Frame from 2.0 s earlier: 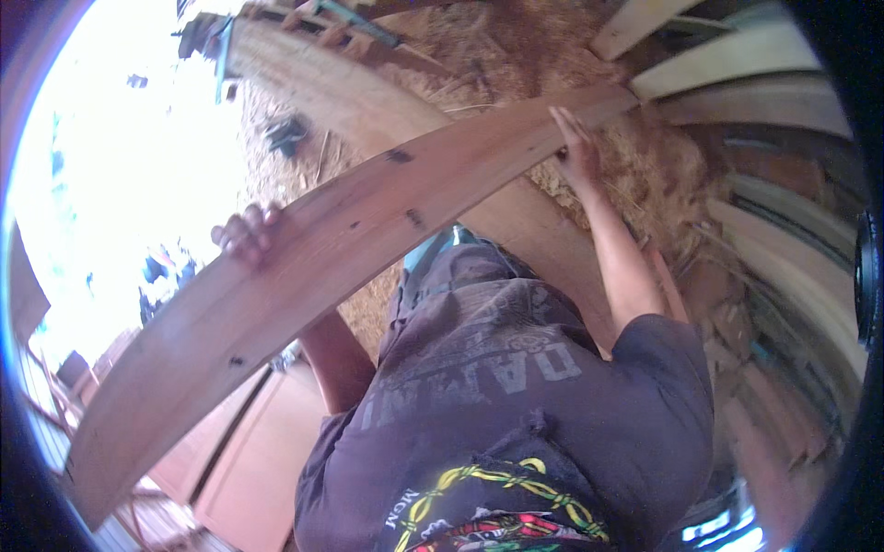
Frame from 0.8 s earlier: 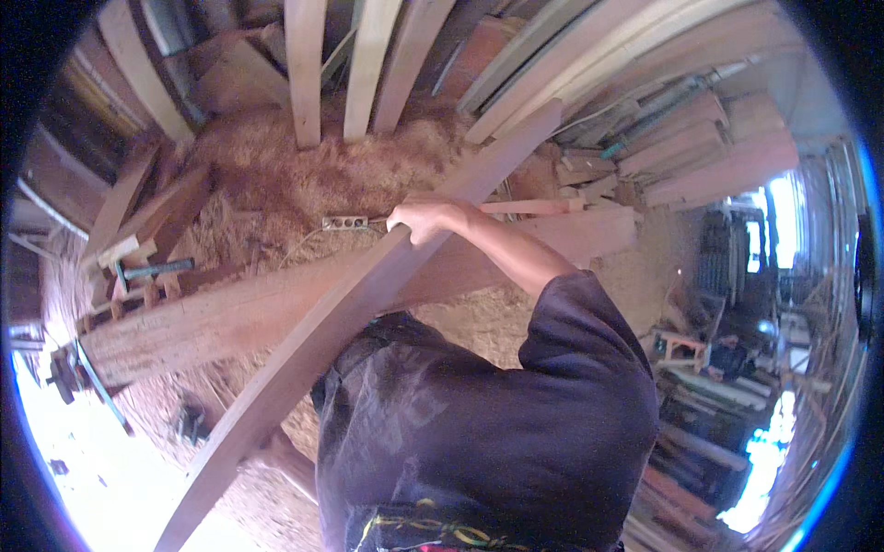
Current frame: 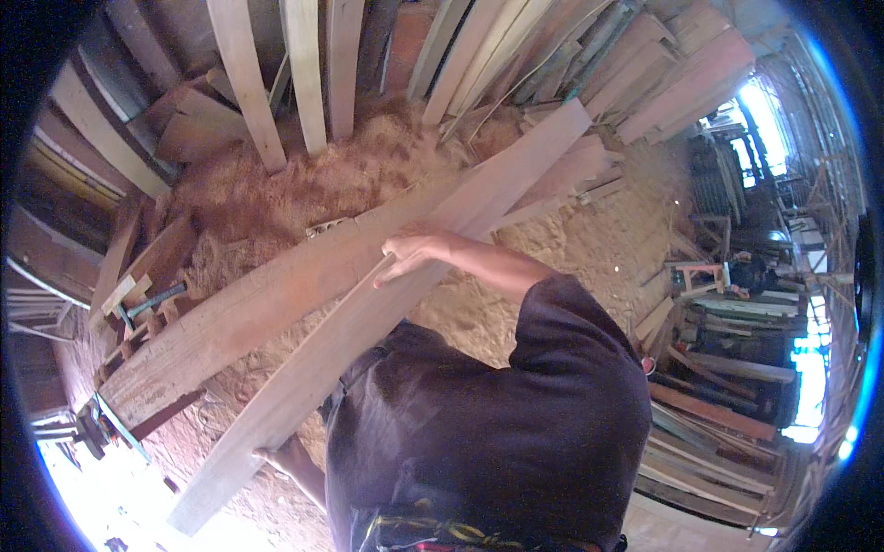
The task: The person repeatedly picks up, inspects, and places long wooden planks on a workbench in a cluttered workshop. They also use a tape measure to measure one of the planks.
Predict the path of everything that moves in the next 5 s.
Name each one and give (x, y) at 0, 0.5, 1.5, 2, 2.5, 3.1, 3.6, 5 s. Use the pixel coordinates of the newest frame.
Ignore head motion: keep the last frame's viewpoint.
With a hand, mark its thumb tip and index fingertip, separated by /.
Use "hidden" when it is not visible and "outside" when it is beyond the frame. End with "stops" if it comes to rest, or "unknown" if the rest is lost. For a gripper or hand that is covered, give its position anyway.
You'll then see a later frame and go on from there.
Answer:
long reddish wooden plank with knots: (373, 306) (304, 376) (348, 242) (355, 272) (380, 275) (438, 254) (391, 278) (332, 266)
left hand: (249, 452)/(256, 430) (266, 427)/(277, 401) (311, 262)/(316, 279) (343, 290)/(341, 293) (355, 311)/(360, 312) (320, 321)/(333, 320) (357, 322)/(351, 320) (348, 275)/(315, 247)
right hand: (383, 288)/(397, 259) (422, 270)/(438, 252) (518, 193)/(505, 163) (518, 234)/(499, 196) (500, 228)/(497, 202) (504, 241)/(490, 211) (521, 237)/(497, 200) (521, 206)/(496, 195)

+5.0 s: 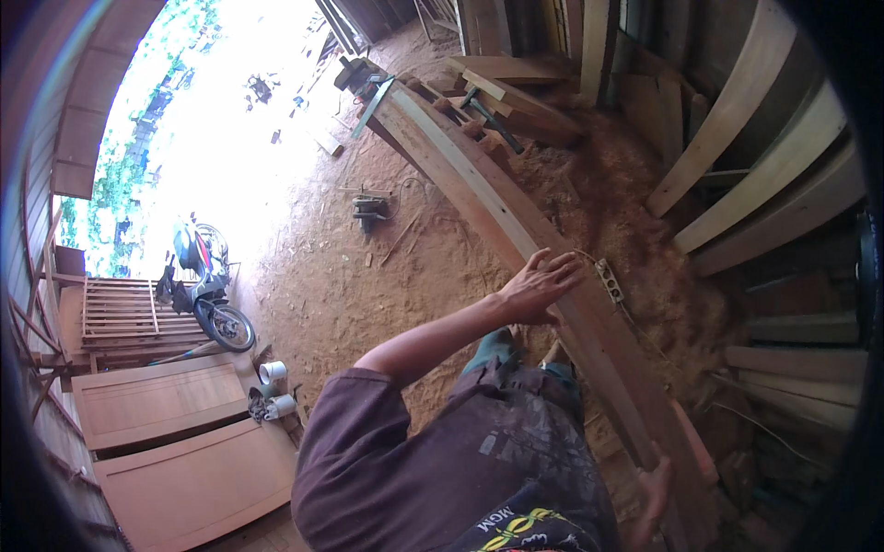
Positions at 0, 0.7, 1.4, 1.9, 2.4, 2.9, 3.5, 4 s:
long reddish wooden plank with knots: (566, 297) (546, 352) (571, 315) (574, 339) (559, 336) (584, 378) (594, 364) (595, 361)
left hand: (560, 313)/(578, 278) (512, 336)/(549, 300) (531, 328)/(582, 282) (537, 331)/(572, 293) (521, 327)/(550, 301) (530, 320)/(548, 283) (517, 312)/(559, 268) (518, 302)/(558, 260)
right hand: (641, 470)/(653, 443) (612, 459)/(639, 450) (627, 452)/(666, 422) (625, 451)/(662, 436) (617, 447)/(652, 437) (608, 446)/(645, 432) (606, 435)/(647, 418) (619, 428)/(648, 414)

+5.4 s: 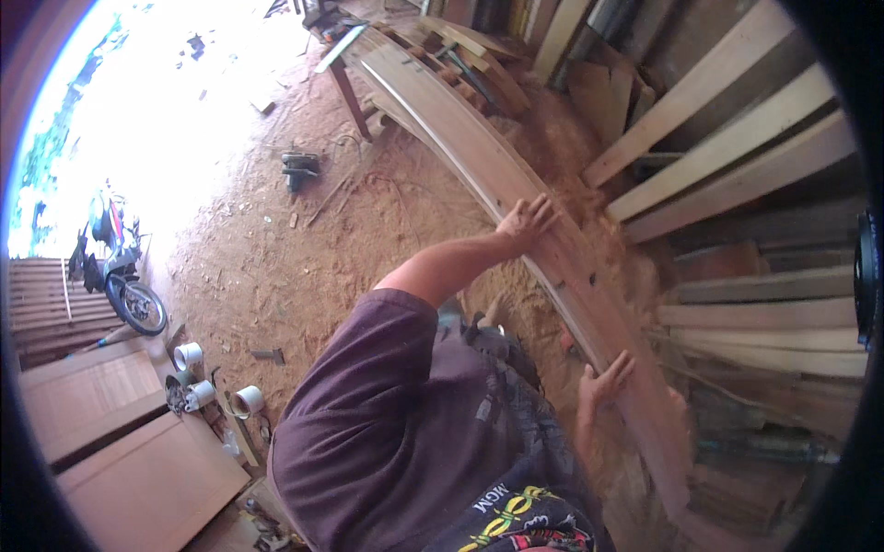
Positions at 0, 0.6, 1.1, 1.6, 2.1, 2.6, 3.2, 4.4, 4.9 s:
long reddish wooden plank with knots: (559, 255) (546, 257) (542, 261) (542, 261) (542, 261) (542, 261) (542, 261) (600, 423) (679, 513)
left hand: (528, 238)/(559, 211) (497, 255)/(535, 224) (435, 353)/(424, 341) (434, 386)/(431, 384) (492, 413)/(491, 409) (486, 457)/(486, 454) (609, 454)/(606, 448) (621, 499)/(617, 488) (666, 513)/(674, 493)
right hand: (588, 368)/(628, 351) (500, 439)/(505, 435) (620, 406)/(628, 399) (664, 412)/(666, 410) (666, 401)/(665, 399) (670, 424)/(680, 418) (671, 468)/(670, 460) (625, 507)/(625, 493) (675, 545)/(688, 522)

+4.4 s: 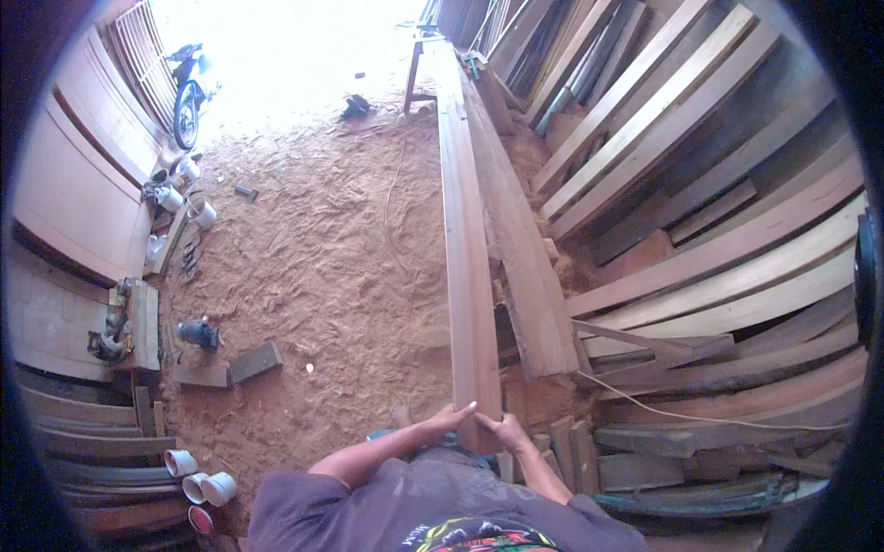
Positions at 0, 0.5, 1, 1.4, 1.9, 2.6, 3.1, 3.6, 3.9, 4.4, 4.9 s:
long reddish wooden plank with knots: (463, 200) (534, 228) (661, 273) (692, 272) (702, 281) (688, 279) (606, 289) (500, 252) (485, 218) (495, 233) (518, 238)
left hand: (474, 403)/(474, 406) (538, 369)/(553, 374) (631, 310)/(644, 300) (662, 304)/(664, 284) (641, 299)/(683, 305) (659, 308)/(673, 295) (584, 344)/(582, 337) (512, 408)/(502, 401) (501, 413)/(494, 404) (517, 420)/(488, 408) (564, 419)/(531, 400)
right hand: (478, 416)/(483, 417) (559, 421)/(578, 378) (641, 377)/(693, 320) (665, 361)/(708, 313) (667, 355)/(706, 314) (663, 354)/(702, 311) (604, 412)/(642, 347) (519, 398)/(515, 398) (511, 392)/(499, 405) (525, 391)/(509, 399) (533, 392)/(510, 410)

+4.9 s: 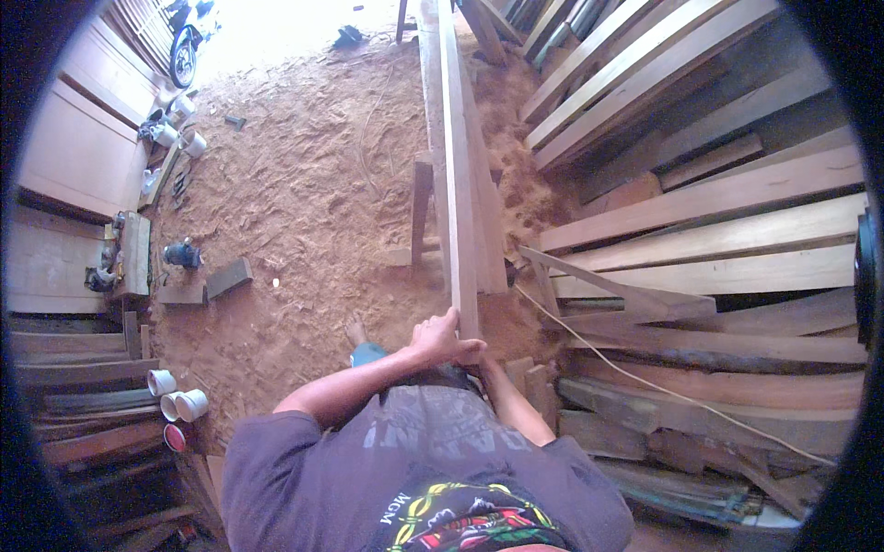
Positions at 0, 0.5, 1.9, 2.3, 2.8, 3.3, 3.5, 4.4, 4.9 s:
long reddish wooden plank with knots: (454, 145) (455, 142) (437, 160) (438, 173) (437, 115) (444, 134) (446, 115) (438, 107) (440, 97)
left hand: (483, 348)/(452, 320) (470, 346)/(450, 332) (445, 336)/(423, 335) (425, 307)/(423, 315) (441, 194)/(436, 200) (310, 277)/(313, 285) (323, 238)/(326, 247) (428, 117)/(425, 128) (436, 106)/(429, 122)
right hand: (465, 315)/(444, 333) (466, 316)/(446, 336) (426, 332)/(415, 345) (447, 323)/(436, 330) (425, 325)/(457, 306) (436, 334)/(469, 322) (436, 336)/(468, 324) (422, 301)/(458, 287) (431, 185)/(459, 185)

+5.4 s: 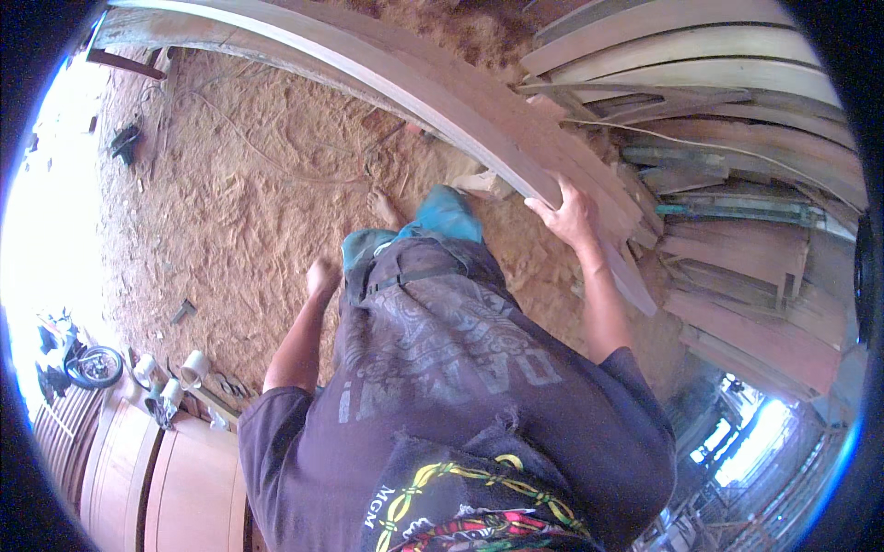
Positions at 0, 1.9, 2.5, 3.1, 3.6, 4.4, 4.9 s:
long reddish wooden plank with knots: (380, 76) (369, 79) (408, 88) (409, 82) (280, 43) (247, 22) (247, 22)
left hand: (339, 265)/(332, 269) (330, 118)/(349, 57) (302, 95)/(344, 28) (310, 85)/(351, 24) (311, 133)/(312, 85) (222, 164)/(217, 161) (259, 4)/outside
right hand: (526, 199)/(545, 170) (492, 172)/(502, 127) (478, 165)/(482, 102) (483, 164)/(483, 100) (490, 169)/(509, 112) (347, 63)/(366, 33) (343, 81)/(366, 55)

